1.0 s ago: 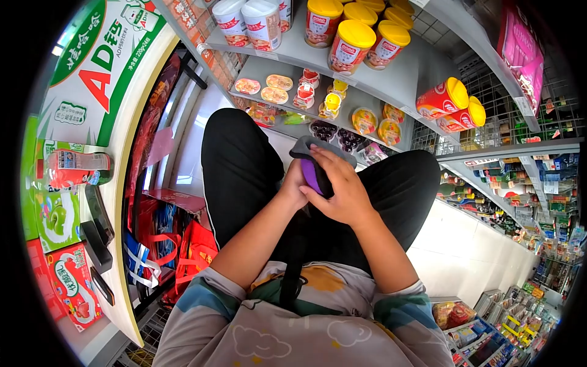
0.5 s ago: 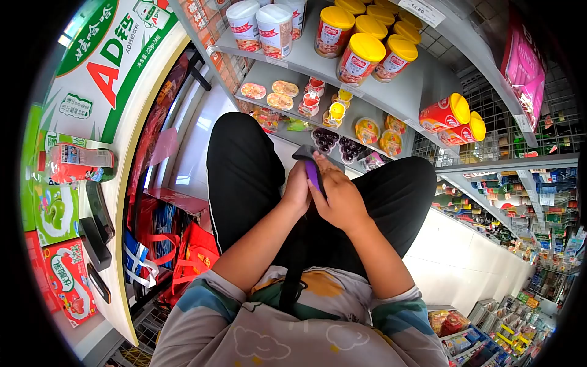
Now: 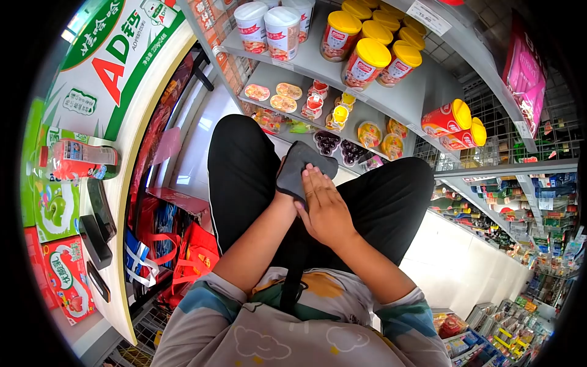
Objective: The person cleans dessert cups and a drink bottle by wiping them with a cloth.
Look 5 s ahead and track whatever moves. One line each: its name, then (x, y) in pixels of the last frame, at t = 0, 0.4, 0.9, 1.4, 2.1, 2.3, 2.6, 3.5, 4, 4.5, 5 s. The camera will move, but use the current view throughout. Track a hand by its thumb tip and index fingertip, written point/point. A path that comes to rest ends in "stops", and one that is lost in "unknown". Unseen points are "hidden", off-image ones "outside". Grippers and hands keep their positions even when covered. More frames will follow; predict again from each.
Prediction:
gray and purple cloth: (303, 169) (311, 164) (313, 176) (295, 181) (304, 177) (305, 176) (305, 177) (305, 177) (304, 177) (303, 178) (306, 182)
orange fruit jelly cup: hidden (305, 174) (313, 194) hidden hidden hidden hidden hidden hidden hidden hidden
left hand: (291, 155)/(306, 154) (296, 154)/(316, 151) (315, 163)/(330, 166) (295, 166)/(308, 161) (299, 163)/(311, 159) (300, 161)/(313, 157) (302, 161)/(314, 156) (307, 160)/(319, 154) (306, 160)/(316, 152) (301, 161)/(314, 156) (316, 168)/(328, 162)
right hand: (299, 205)/(306, 173) (312, 190)/(326, 160) (317, 189)/(323, 159) (302, 216)/(294, 178) (306, 209)/(309, 171) (306, 209)/(310, 171) (306, 209)/(311, 171) (305, 208)/(312, 171) (306, 207)/(312, 172) (308, 206)/(311, 171) (311, 190)/(321, 162)

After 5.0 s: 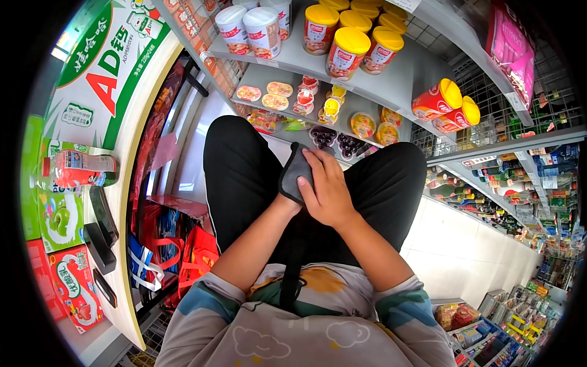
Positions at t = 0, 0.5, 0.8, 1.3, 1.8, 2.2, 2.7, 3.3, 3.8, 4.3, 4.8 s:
gray and purple cloth: (296, 173) (308, 171) (318, 174) (310, 169) (293, 178) (299, 178) (306, 176) (316, 181) (296, 182) (296, 185) (310, 195)
orange fruit jelly cup: hidden hidden (312, 190) (300, 185) hidden hidden hidden (304, 187) (285, 186) (294, 188) (302, 190)
left hand: (307, 160)/(320, 153) (314, 162)/(319, 158) (309, 165)/(314, 166) (291, 160)/(306, 158) (288, 163)/(307, 158) (296, 165)/(311, 164) (308, 166)/(319, 168) (297, 164)/(307, 166) (282, 163)/(302, 158) (295, 162)/(312, 158) (307, 164)/(323, 163)
right hand: (301, 182)/(309, 153) (316, 164)/(320, 160) (326, 155)/(324, 162) (318, 160)/(316, 158) (299, 184)/(305, 157) (303, 181)/(311, 160) (307, 171)/(318, 168) (317, 155)/(319, 158) (296, 190)/(302, 155) (294, 184)/(293, 157) (309, 166)/(306, 161)

